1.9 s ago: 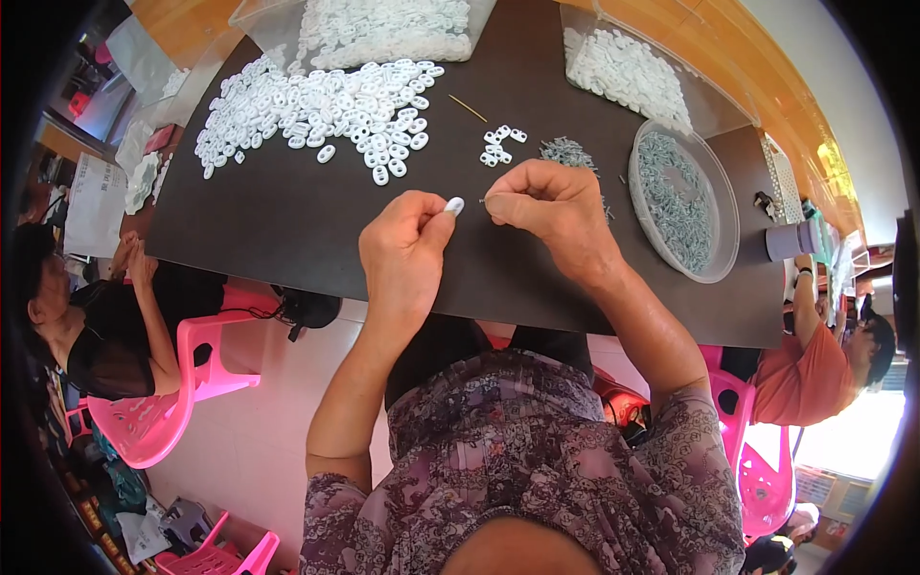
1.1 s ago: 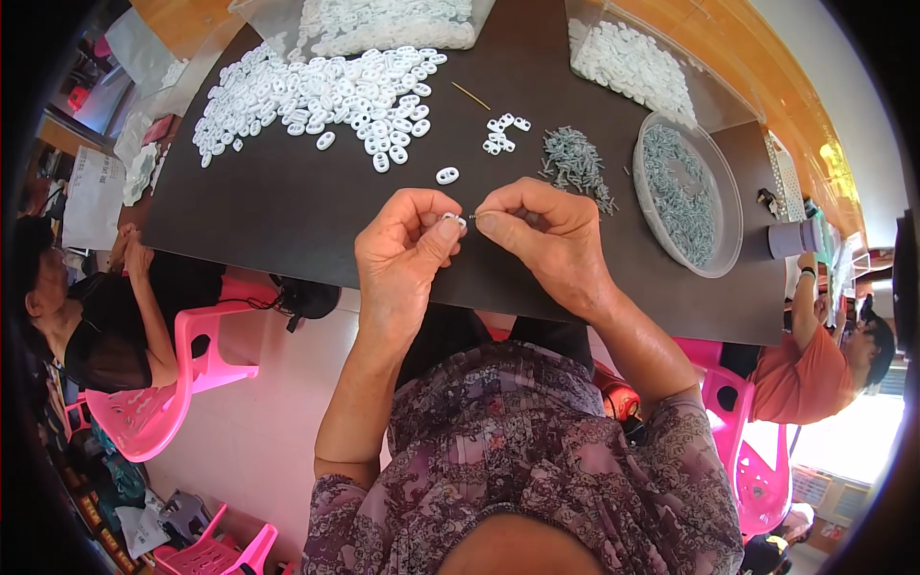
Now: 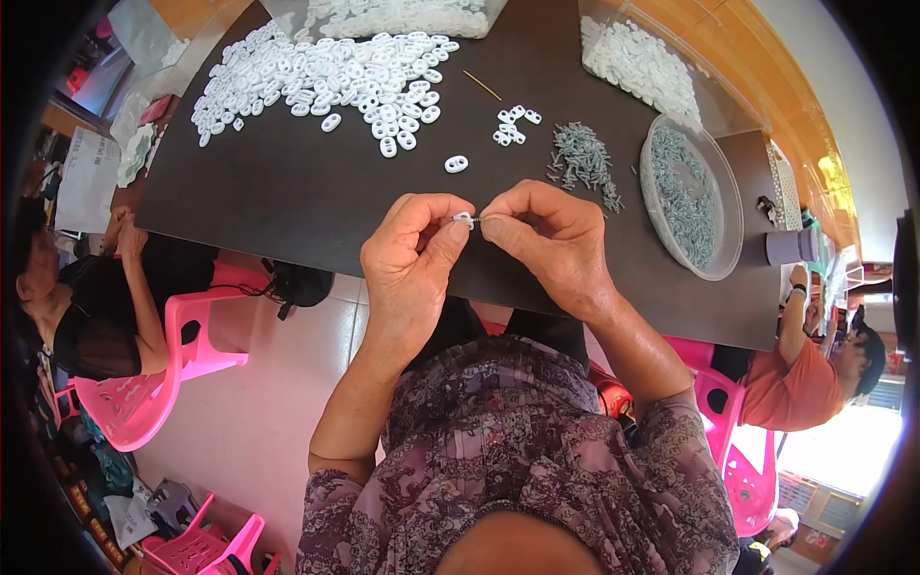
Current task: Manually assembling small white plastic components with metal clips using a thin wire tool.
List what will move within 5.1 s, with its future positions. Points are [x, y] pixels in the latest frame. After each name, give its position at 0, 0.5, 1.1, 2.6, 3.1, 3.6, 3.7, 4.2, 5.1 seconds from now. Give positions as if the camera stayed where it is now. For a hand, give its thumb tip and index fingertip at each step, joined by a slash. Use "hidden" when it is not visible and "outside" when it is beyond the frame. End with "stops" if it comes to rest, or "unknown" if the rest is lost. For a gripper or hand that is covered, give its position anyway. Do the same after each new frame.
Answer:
white oval plastic shell: [456, 164] [456, 164] [456, 164] [474, 194] [477, 201] [468, 203] [466, 205] stops
small white plastic insert: [463, 218] [462, 222] [456, 218] [438, 214] [456, 222] stops
small grey metal spring: [476, 220] [473, 223] [468, 220] [449, 209] [466, 214] [460, 215] [459, 215] [459, 213] hidden
left hand: [466, 223]/[464, 211] [468, 221]/[465, 217] [458, 218]/[462, 210] [435, 213]/[440, 201] [457, 221]/[459, 207] [454, 221]/[454, 208] [453, 221]/[455, 209] [455, 223]/[456, 209] [456, 221]/[449, 188]
right hand: [493, 223]/[492, 222] [486, 225]/[487, 228] [483, 220]/[479, 217] [484, 189]/[479, 179] [488, 196]/[481, 184] [484, 199]/[474, 189] [482, 199]/[473, 189] [483, 203]/[473, 188] [479, 204]/[468, 194]

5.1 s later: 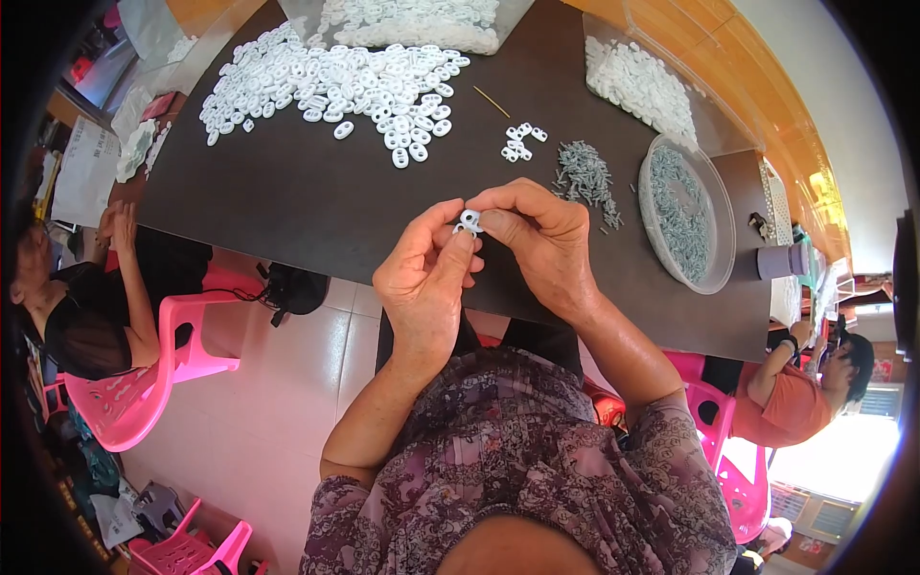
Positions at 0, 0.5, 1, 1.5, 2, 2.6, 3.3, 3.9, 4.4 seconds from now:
white oval plastic shell: [471, 220] [469, 220] [471, 218] [481, 219] [544, 234] [557, 239] [616, 241] [596, 240] [584, 246]
small white plastic insert: [464, 230] [464, 230] [467, 228] [479, 231] [537, 245] [553, 251] [613, 251] [593, 250] [581, 255]
left hand: [466, 233]/[460, 201] [466, 230]/[457, 198] [463, 224]/[461, 197] [467, 224]/[472, 203] [529, 243]/[529, 211] [544, 251]/[546, 219] [607, 254]/[606, 223] [582, 252]/[582, 224] [570, 255]/[573, 228]
right hand: [488, 218]/[478, 208] [487, 217]/[477, 205] [485, 230]/[477, 208] [493, 240]/[488, 207] [548, 255]/[553, 220] [553, 262]/[568, 225] [609, 258]/[630, 229] [586, 254]/[610, 230] [577, 252]/[596, 235]

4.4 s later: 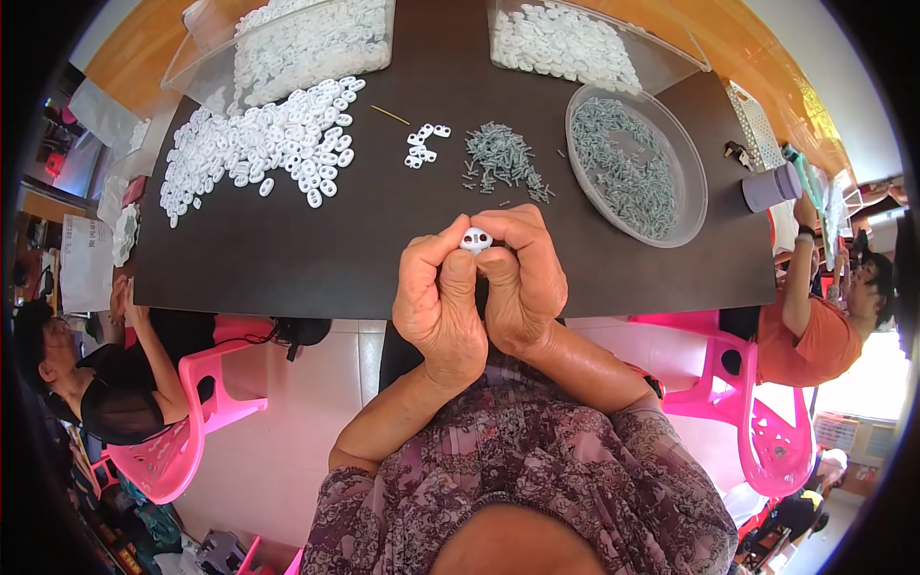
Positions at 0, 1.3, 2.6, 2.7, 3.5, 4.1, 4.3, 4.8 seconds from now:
small white plastic insert: [428, 155] [428, 155] [509, 165] [511, 169] [460, 214] [430, 218] [427, 216] [430, 224]
small grey metal spring: hidden hidden hidden hidden hidden hidden [493, 210] [444, 226]
left hand: [459, 253]/[460, 223] [341, 205]/[338, 189] [461, 190]/[470, 178] [458, 190]/[468, 177] [452, 222]/[455, 205] [428, 219]/[433, 212] stops
right hand: [471, 246]/[486, 223] [482, 98]/[467, 89] [521, 170]/[514, 157] [521, 173]/[514, 161] [484, 194]/[485, 186] [517, 199]/[515, 196] [508, 207]/[505, 202] [459, 229]/[452, 216]

